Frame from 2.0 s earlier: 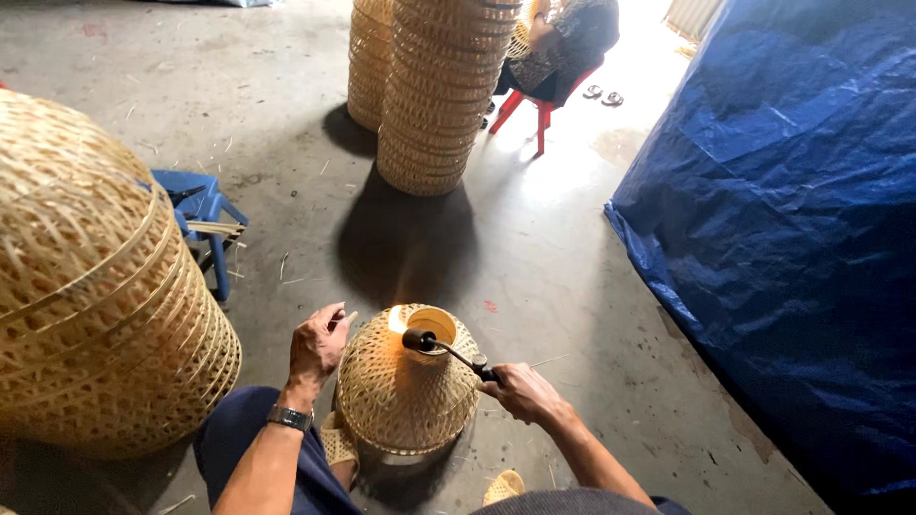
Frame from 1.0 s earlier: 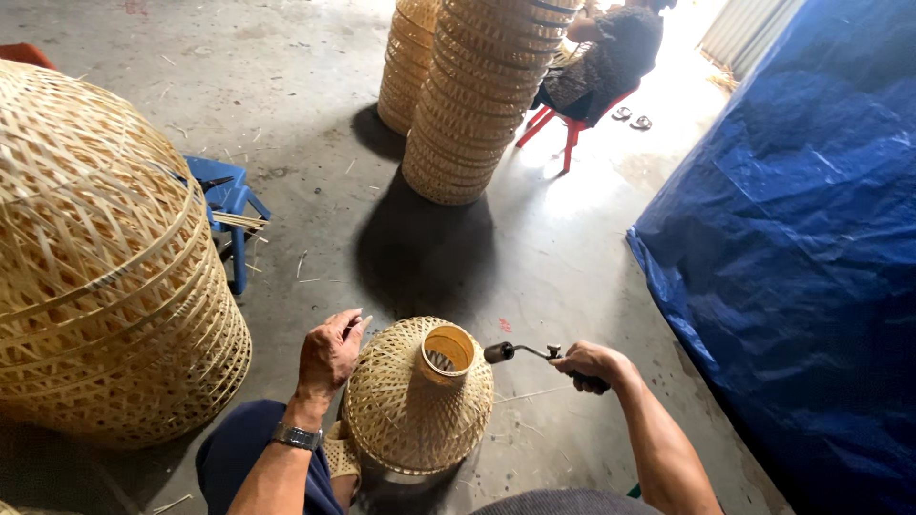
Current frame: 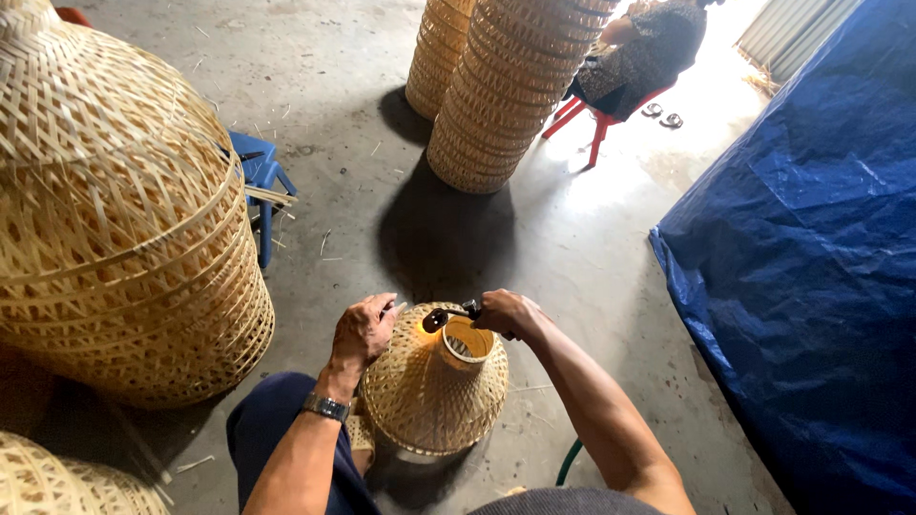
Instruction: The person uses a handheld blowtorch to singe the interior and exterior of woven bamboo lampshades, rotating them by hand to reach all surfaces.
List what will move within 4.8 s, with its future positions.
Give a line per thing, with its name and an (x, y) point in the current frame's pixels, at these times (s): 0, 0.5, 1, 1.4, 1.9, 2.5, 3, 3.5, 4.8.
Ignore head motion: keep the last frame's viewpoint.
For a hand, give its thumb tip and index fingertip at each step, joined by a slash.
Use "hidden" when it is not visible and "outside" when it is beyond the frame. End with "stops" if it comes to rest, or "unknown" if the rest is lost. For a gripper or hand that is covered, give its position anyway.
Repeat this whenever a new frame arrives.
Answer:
handheld gas blowtorch: (467, 313) (473, 371) (539, 387) (548, 385) (553, 323) (543, 317) (470, 352) (548, 380) (565, 331)
left hand: (395, 308)/(391, 294) (397, 307)/(390, 296) (401, 313)/(398, 303) (405, 315)/(402, 306) (404, 321)/(404, 311) (401, 322)/(399, 314) (401, 319)/(398, 310) (400, 363)/(393, 365) (431, 393)/(435, 379)
right hand: (473, 324)/(490, 330) (488, 390)/(507, 394) (548, 419)/(565, 436) (567, 410)/(579, 433) (561, 332)/(584, 352) (545, 330)/(574, 345) (483, 359)/(502, 368) (567, 404)/(577, 411) (579, 365)/(578, 376)

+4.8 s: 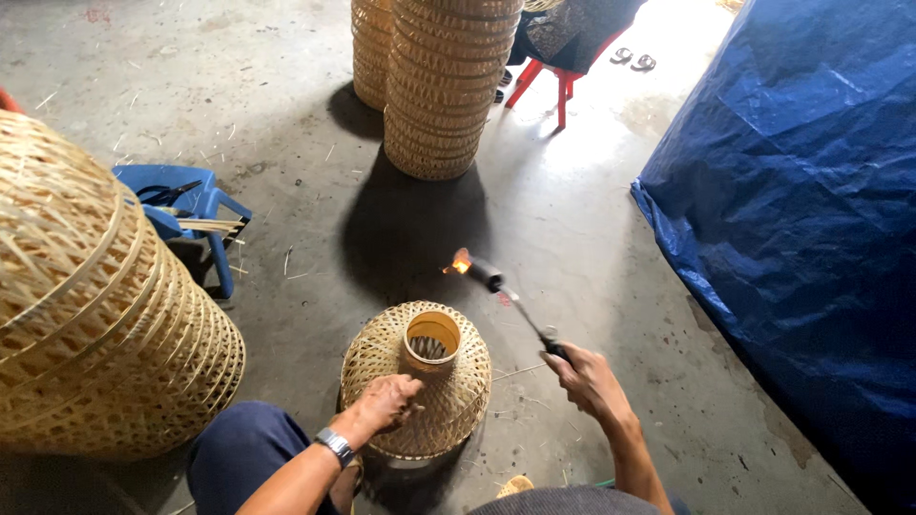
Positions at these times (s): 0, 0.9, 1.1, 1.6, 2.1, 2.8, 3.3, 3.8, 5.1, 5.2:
handheld gas blowtorch: (528, 320) (571, 326) (582, 327) (584, 321) (471, 366) (452, 393) (472, 385) (466, 376) stops
woven bamboo lampshade: (417, 376) (416, 373) (415, 359) (426, 311) (368, 250) (326, 281) (334, 279) (328, 280) (336, 291) (335, 291)
left hand: (414, 402)/(416, 388) (429, 355)/(426, 347) (409, 330)/(396, 322) (404, 292)/(387, 293) (316, 282)/(320, 287) (253, 293)/(270, 298) (259, 303)/(269, 299) (260, 299)/(272, 309) (267, 302)/(284, 325) (271, 303)/(287, 323)
right hand: (546, 355)/(549, 365) (581, 369)/(577, 375) (588, 368)/(584, 372) (592, 364)/(589, 377) (497, 428)/(493, 405) (482, 442)/(481, 431) (492, 435)/(487, 426) (483, 429)/(478, 434) (479, 429)/(473, 436) (481, 426)/(473, 428)

